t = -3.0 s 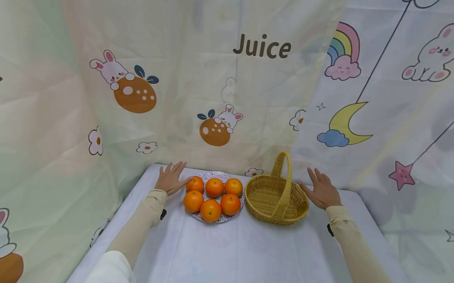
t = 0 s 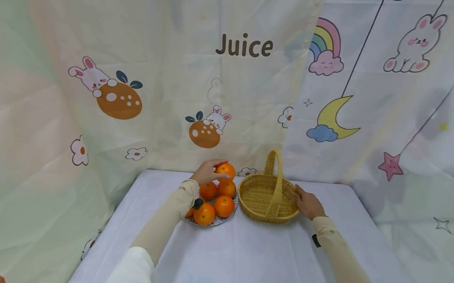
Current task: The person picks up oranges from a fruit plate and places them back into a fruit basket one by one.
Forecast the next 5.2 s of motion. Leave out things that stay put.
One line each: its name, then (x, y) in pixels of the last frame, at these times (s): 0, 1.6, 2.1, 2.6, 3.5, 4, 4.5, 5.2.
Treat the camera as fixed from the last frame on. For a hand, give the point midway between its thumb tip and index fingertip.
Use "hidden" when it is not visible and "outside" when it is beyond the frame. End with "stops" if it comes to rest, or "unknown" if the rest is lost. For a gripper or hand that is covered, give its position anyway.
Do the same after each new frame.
orange: (225, 172) hidden hidden (285, 204) stops

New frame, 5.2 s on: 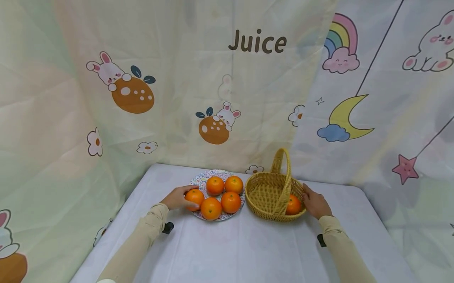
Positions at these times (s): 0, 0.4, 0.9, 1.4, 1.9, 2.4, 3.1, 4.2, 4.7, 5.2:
orange: (194, 199) (193, 198) (192, 189) (214, 178) (239, 175) (258, 182) (265, 194) (263, 199) stops
left hand: (200, 197) (200, 196) (199, 188) (219, 177) (246, 175) (266, 182) (273, 195) (273, 198) (269, 195) (257, 188)

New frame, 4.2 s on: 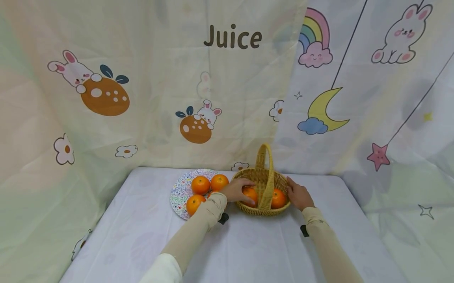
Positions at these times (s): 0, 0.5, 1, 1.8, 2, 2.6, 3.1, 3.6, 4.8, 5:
orange: (195, 205) (195, 205) (195, 205) (195, 205) (195, 205) (195, 207) (195, 206) (193, 205) (219, 177) (229, 175)
left hand: (258, 194) (254, 192) (242, 186) (211, 191) (206, 195) (203, 203) (203, 205) (201, 203) (228, 176) (236, 175)

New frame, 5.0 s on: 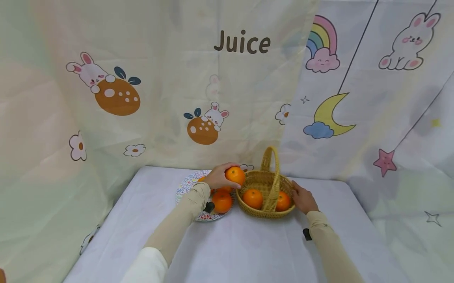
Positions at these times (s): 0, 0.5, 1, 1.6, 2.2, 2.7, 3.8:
orange: (235, 176) (238, 171) (240, 173) (260, 176) (261, 179) (257, 179) (260, 183)
left hand: (242, 176) (244, 171) (247, 172) (266, 176) (266, 177) (262, 177) (263, 182)

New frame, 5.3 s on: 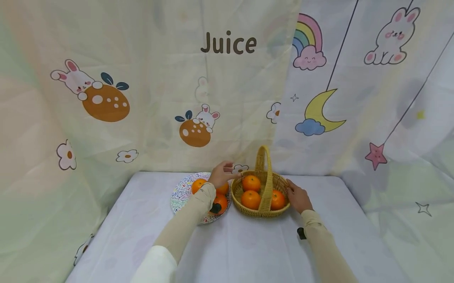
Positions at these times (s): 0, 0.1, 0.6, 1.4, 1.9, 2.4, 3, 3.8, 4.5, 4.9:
orange: (199, 186) (199, 186) (199, 186) (199, 186) (200, 187) (200, 187) (198, 185) (209, 174) (238, 168) (254, 167)
left hand: (238, 169) (236, 168) (219, 166) (206, 180) (206, 184) (205, 186) (203, 184) (214, 172) (244, 166) (260, 166)

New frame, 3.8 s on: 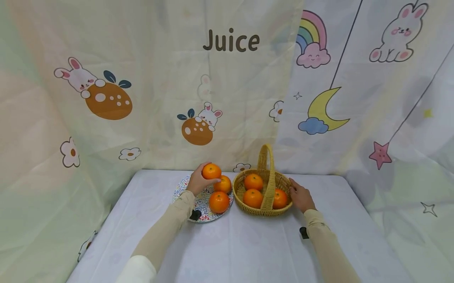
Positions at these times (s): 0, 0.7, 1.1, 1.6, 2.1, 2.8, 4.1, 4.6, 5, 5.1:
orange: (211, 172) (241, 167) (256, 166) (264, 167) (269, 171) (273, 175) (274, 181) stops
left hand: (216, 171) (246, 165) (262, 165) (270, 166) (272, 170) (276, 174) (276, 177) (272, 173) (267, 170) (266, 170)

